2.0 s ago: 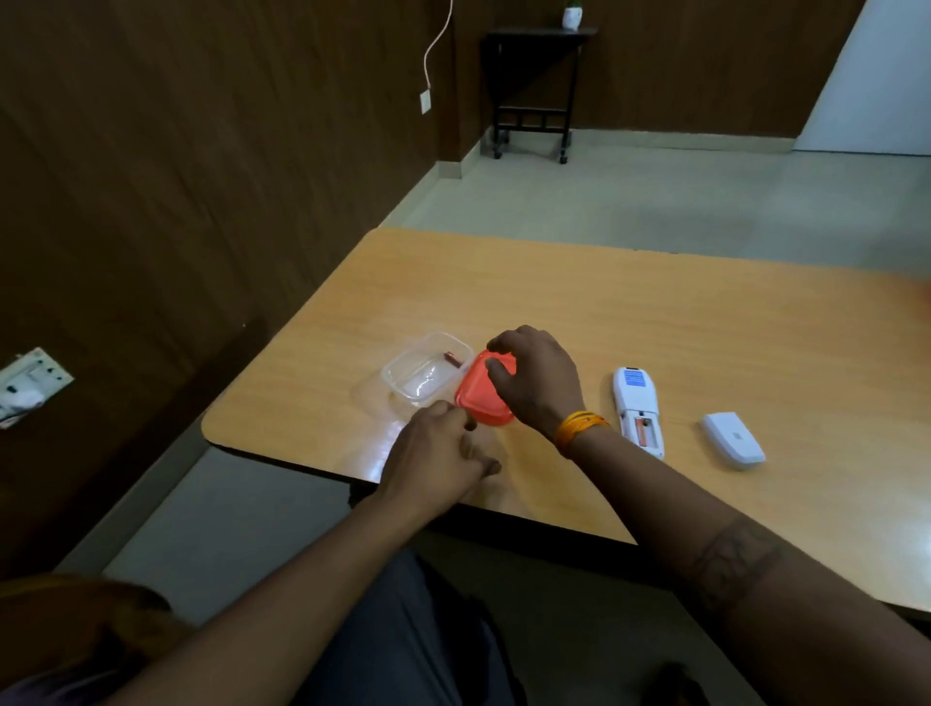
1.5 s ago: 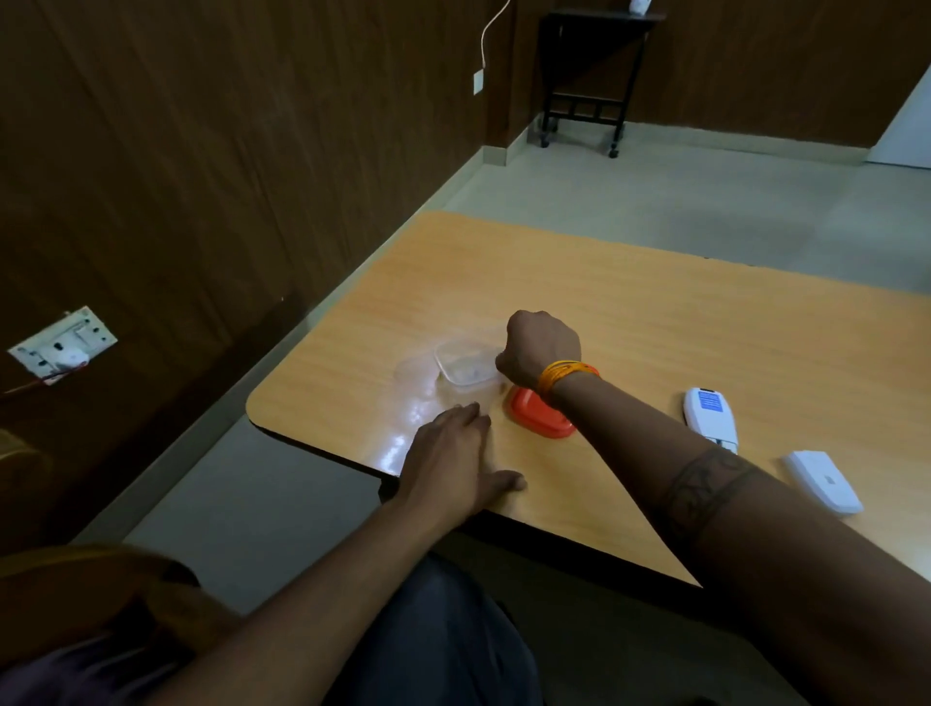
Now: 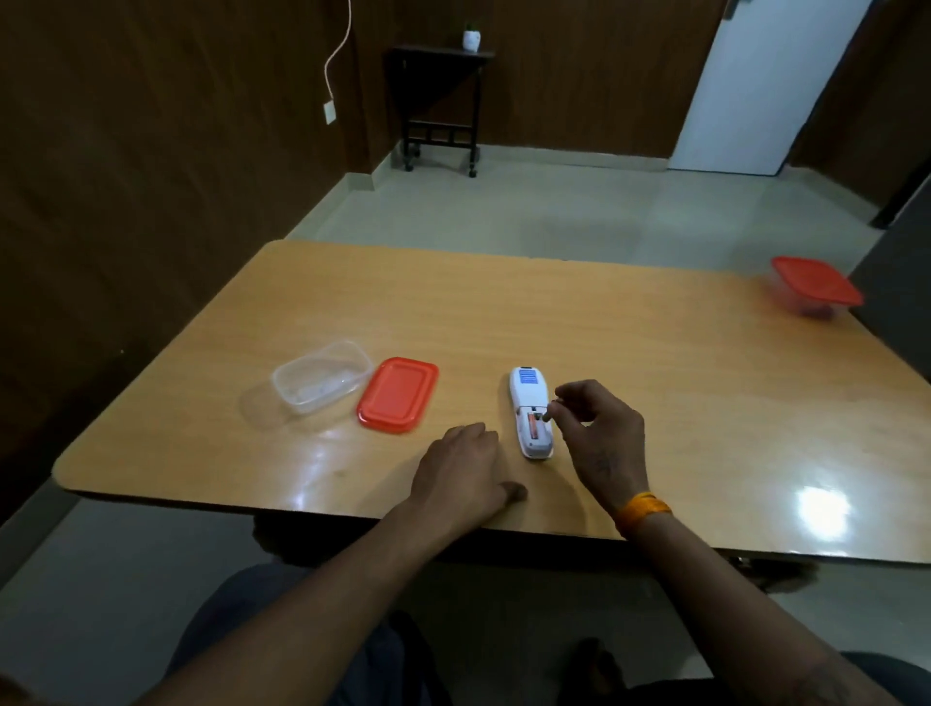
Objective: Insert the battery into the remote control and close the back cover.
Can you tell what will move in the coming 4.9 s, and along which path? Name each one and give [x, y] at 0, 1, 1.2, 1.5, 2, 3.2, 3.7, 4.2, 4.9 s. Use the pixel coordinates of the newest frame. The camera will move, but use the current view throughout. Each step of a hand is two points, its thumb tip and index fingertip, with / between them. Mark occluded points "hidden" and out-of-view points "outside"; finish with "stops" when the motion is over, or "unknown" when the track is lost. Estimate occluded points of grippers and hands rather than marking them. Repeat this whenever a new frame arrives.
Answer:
white remote control: [531, 412] [529, 397] [529, 402] [529, 407] [530, 408] [532, 406] [529, 406] [528, 404] [554, 395]
white battery cover: [613, 423] [613, 423] [613, 423] hidden hidden [544, 429] [535, 429] [533, 427] hidden
left hand: [526, 483]/[495, 441] [536, 442]/[522, 391] [541, 439]/[522, 392] [548, 449]/[521, 389] [551, 449]/[520, 387] [523, 444]/[519, 385] [509, 434]/[521, 382] [508, 433]/[520, 383] [514, 432]/[501, 388]
right hand: [553, 406]/[557, 395] [525, 420]/[528, 417] [534, 421]/[534, 426] [535, 430]/[534, 420] [528, 427]/[545, 423] [530, 432]/[546, 407] [523, 435]/[536, 415] [524, 432]/[537, 422] [555, 406]/[577, 413]

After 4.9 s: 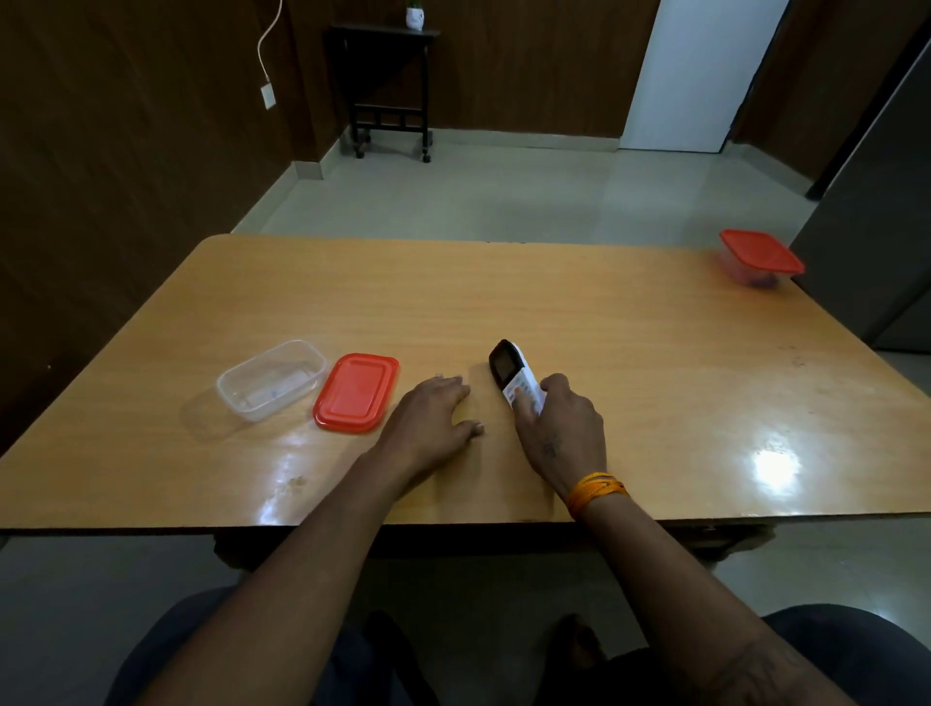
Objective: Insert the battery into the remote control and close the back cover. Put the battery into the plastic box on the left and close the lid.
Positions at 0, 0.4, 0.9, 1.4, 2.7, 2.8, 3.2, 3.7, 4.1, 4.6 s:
red plastic lid: [356, 392] [356, 392] [356, 392] [335, 372] [279, 349] [269, 345] [254, 351] [253, 368] stops
clear plastic box: [272, 380] [272, 380] [272, 380] [272, 380] [272, 380] [272, 380] [272, 380] [272, 380] [276, 401] [274, 400]
left hand: [482, 422]/[466, 378] [481, 424]/[464, 382] [411, 390]/[382, 390] [352, 413]/[339, 405] [260, 348]/[260, 356] [251, 346]/[250, 350] [230, 344]/[235, 340] [229, 358]/[230, 355] [245, 366]/[247, 369] [227, 320]/[257, 364]
right hand: [520, 393]/[543, 398] [510, 408]/[545, 401] [459, 388]/[481, 376] [373, 391]/[395, 401] [350, 342]/[353, 324] [339, 335]/[356, 326] [315, 340]/[329, 338] [310, 348]/[323, 357] [312, 343]/[321, 357] [297, 330]/[303, 343]

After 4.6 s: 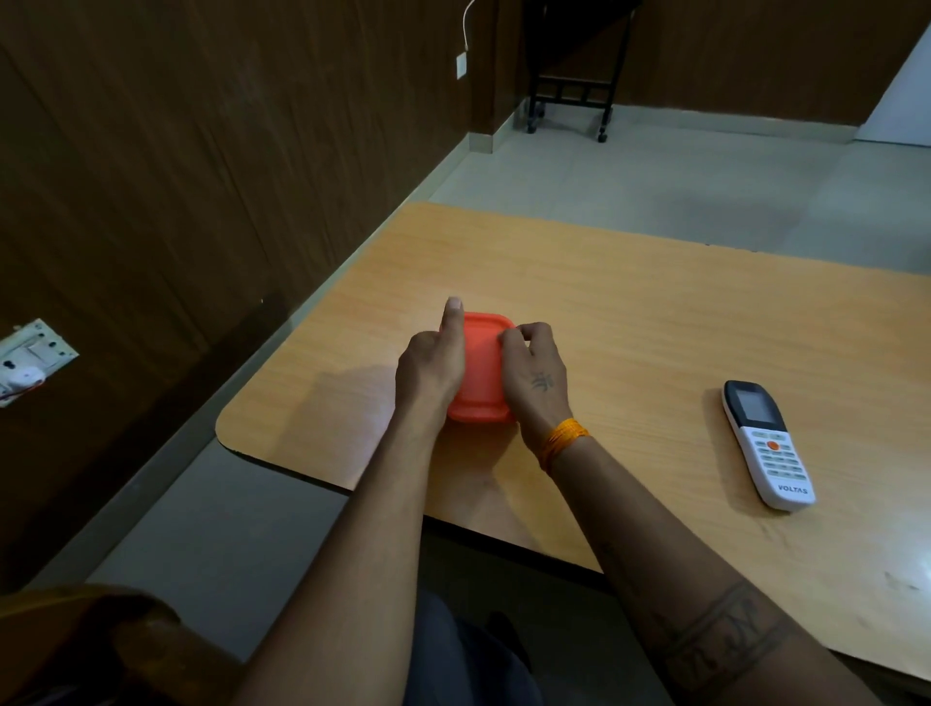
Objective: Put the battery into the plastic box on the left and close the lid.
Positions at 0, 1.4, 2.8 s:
red plastic lid: [482, 367] [263, 386] [302, 405]
clear plastic box: [482, 393] [258, 414] [307, 429]
left hand: [451, 299]/[461, 347] [240, 388]/[243, 376] [737, 428]/[752, 434]
right hand: [513, 321]/[509, 334] [294, 394]/[295, 407] [838, 447]/[831, 449]

